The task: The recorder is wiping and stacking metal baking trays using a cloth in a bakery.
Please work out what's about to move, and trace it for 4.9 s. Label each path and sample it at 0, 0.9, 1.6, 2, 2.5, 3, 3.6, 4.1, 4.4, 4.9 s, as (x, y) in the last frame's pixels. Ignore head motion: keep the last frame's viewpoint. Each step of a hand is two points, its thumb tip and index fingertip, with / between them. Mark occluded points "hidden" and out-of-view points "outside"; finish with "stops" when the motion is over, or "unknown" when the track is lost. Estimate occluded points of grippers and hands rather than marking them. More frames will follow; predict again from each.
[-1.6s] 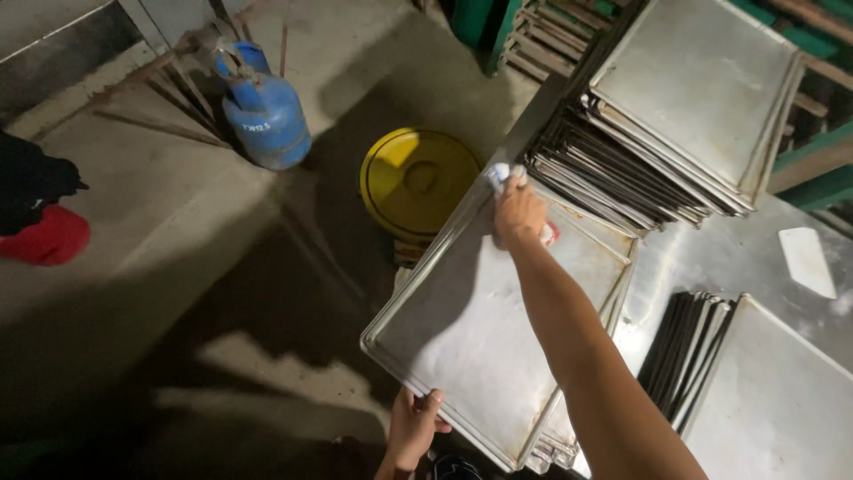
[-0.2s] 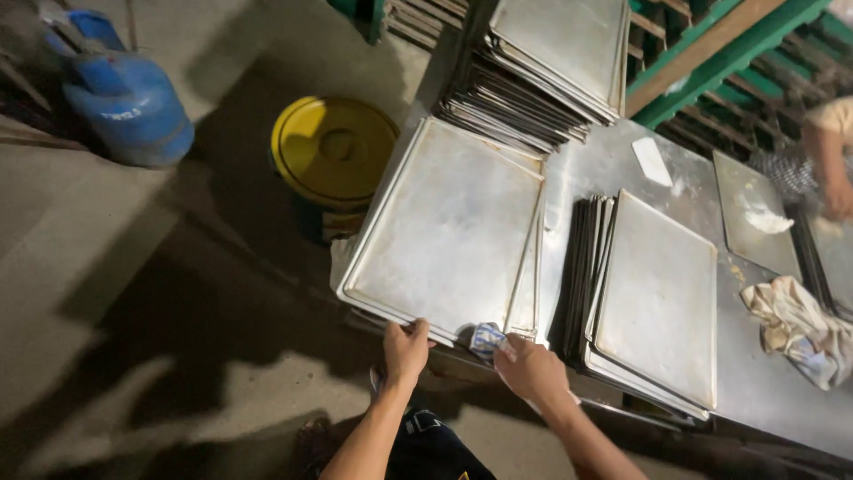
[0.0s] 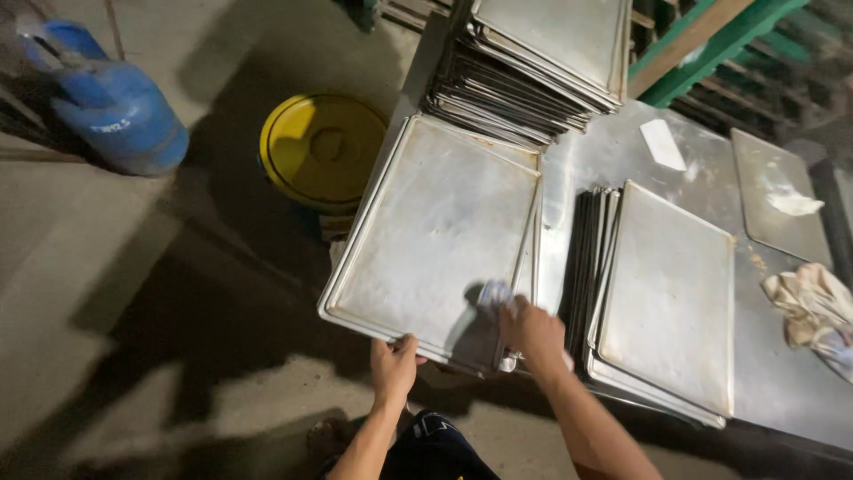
rolled white cloth with red and blue print: (507, 309) (426, 272) (461, 123) (426, 176) (478, 312) (571, 365) (415, 299) (474, 206) (496, 158) (333, 305)
metal baking tray: (437, 243) (438, 244) (442, 246) (438, 244) (449, 224) (491, 238) (440, 222) (423, 257) (407, 247) (429, 233)
left hand: (412, 334)/(404, 332) (400, 342)/(391, 335) (396, 335)/(385, 328) (400, 333)/(388, 344) (411, 325)/(402, 316) (474, 351)/(478, 292) (369, 288)/(423, 282) (395, 345)/(376, 318) (381, 343)/(371, 317) (400, 349)/(401, 308)
right hand: (505, 306)/(515, 303) (443, 295)/(436, 252) (454, 131)/(461, 107) (417, 187)/(422, 158) (479, 314)/(485, 300) (595, 347)/(575, 347) (411, 319)/(420, 273) (474, 220)/(481, 180) (492, 168)/(498, 138) (355, 320)/(333, 280)

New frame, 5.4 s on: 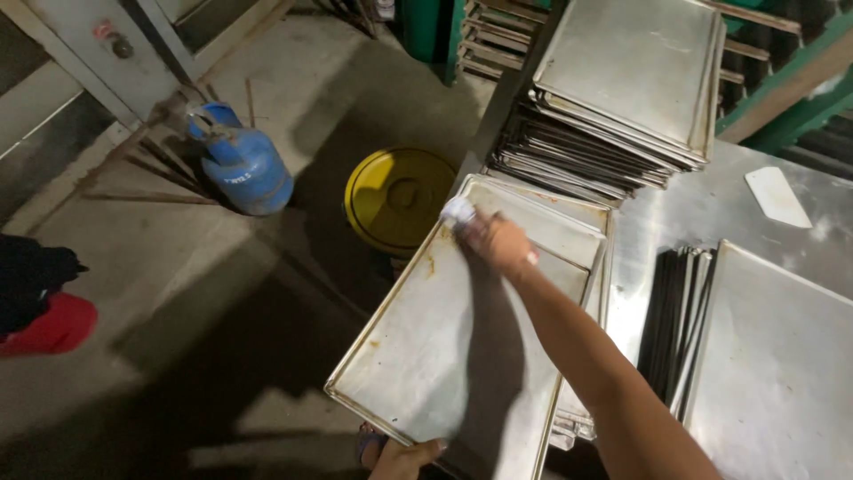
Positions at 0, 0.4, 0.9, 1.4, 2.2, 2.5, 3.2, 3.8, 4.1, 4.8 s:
rolled white cloth with red and blue print: (472, 221) (448, 241) (598, 463) outside outside outside (598, 416) (571, 339) (500, 385) (523, 304)
metal baking tray: (460, 347) (457, 335) (577, 317) (631, 418) (827, 395) (791, 371) stops
metal baking tray: (540, 224) (540, 224) (540, 224) (540, 224) (518, 299) (527, 300) (518, 302) (505, 308) (500, 310) (513, 301)
left hand: (439, 439)/(424, 408) (443, 432)/(436, 400) outside/(577, 357) outside (445, 390)/(452, 400) (465, 395)/(473, 416) (425, 343)/(409, 307) (461, 416)/(464, 421) (471, 414)/(474, 410) (470, 413)/(467, 409)
right hand: (467, 234)/(474, 204) (445, 256)/(455, 230) (572, 463)/(586, 427) outside outside outside (590, 401)/(595, 406) (547, 357)/(582, 316) (499, 414)/(508, 370) (530, 324)/(528, 291)

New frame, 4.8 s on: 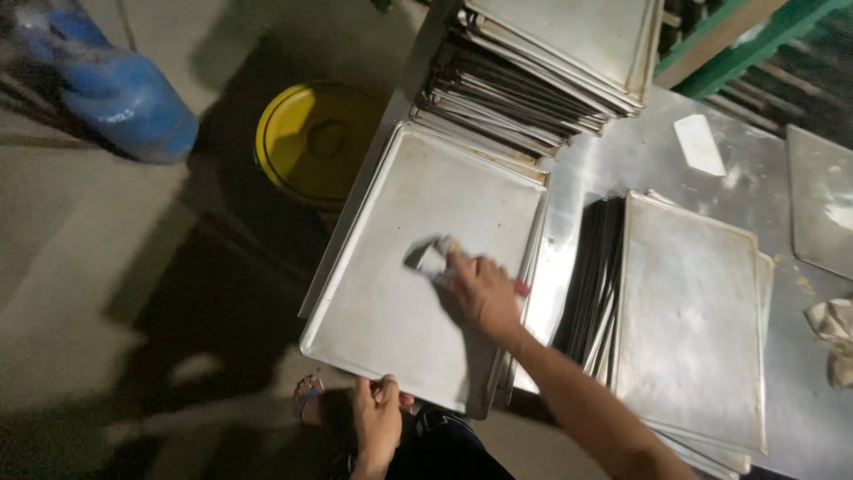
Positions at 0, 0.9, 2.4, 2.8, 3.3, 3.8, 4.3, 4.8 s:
rolled white cloth with red and blue print: (446, 265) (454, 215) (367, 247) (436, 370) (581, 440) (496, 366) (436, 279) (516, 193)
metal baking tray: (429, 267) (421, 271) (428, 271) (416, 259) (420, 278) (415, 252) (415, 312) (417, 308)
left hand: (391, 377)/(389, 372) (388, 369)/(384, 362) (389, 358)/(376, 343) (387, 362)/(388, 354) (403, 394)/(436, 352) (373, 346)/(386, 345) (352, 386)/(370, 363) (389, 390)/(387, 367)
right hand: (453, 286)/(452, 252) (454, 234)/(460, 197) (364, 260)/(368, 223) (431, 384)/(443, 344) (609, 425)/(583, 417) (490, 378)/(517, 354) (446, 300)/(445, 259) (508, 205)/(517, 182)

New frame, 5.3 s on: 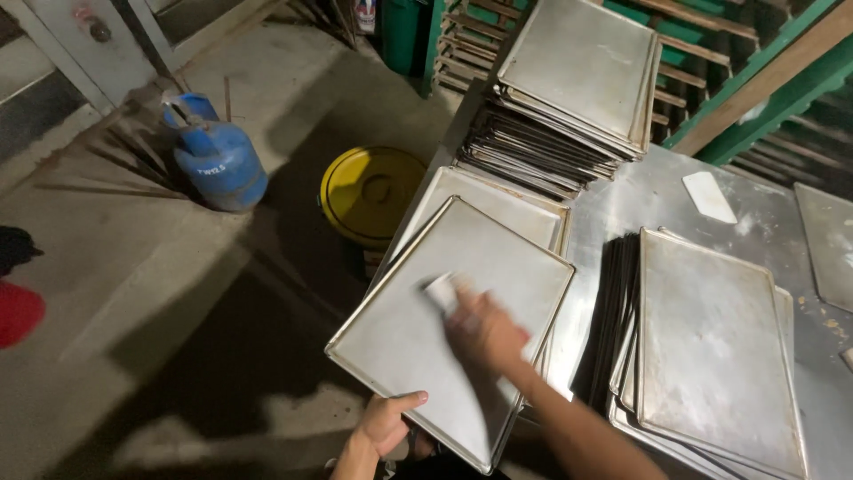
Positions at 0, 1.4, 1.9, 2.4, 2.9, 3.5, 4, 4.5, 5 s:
rolled white cloth with red and blue print: (456, 299) (414, 313) (547, 366) (562, 456) outside outside outside outside (506, 276)
metal baking tray: (453, 327) hidden (552, 262) (599, 319) (678, 377) (717, 374) (716, 361) (710, 366) (710, 366)
metal baking tray with a brown stain: (507, 204) (507, 204) (507, 204) (507, 204) (507, 204) (507, 204) (507, 204) (507, 204) (479, 277)
right hand: (456, 323)/(459, 285) (412, 344)/(423, 291) (523, 404)/(577, 327) (600, 418)/(613, 400) outside outside (745, 476)/outside outside (499, 300)/(524, 262)

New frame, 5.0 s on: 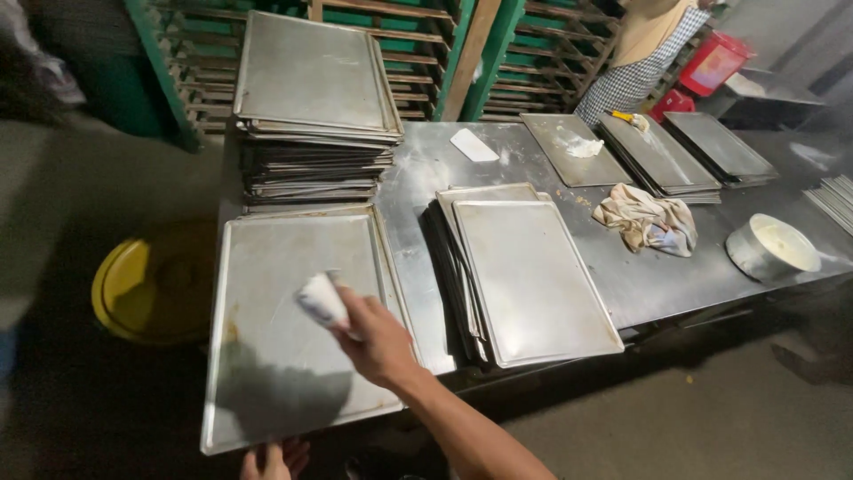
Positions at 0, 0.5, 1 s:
rolled white cloth with red and blue print: (331, 307) (274, 377) (312, 400)
metal baking tray with a brown stain: (304, 323) (288, 320) (268, 322)
left hand: (272, 435)/(269, 438) (281, 423)/(285, 425) (290, 424)/(280, 421)
right hand: (336, 332)/(338, 286) (276, 399)/(266, 363) (328, 410)/(311, 381)

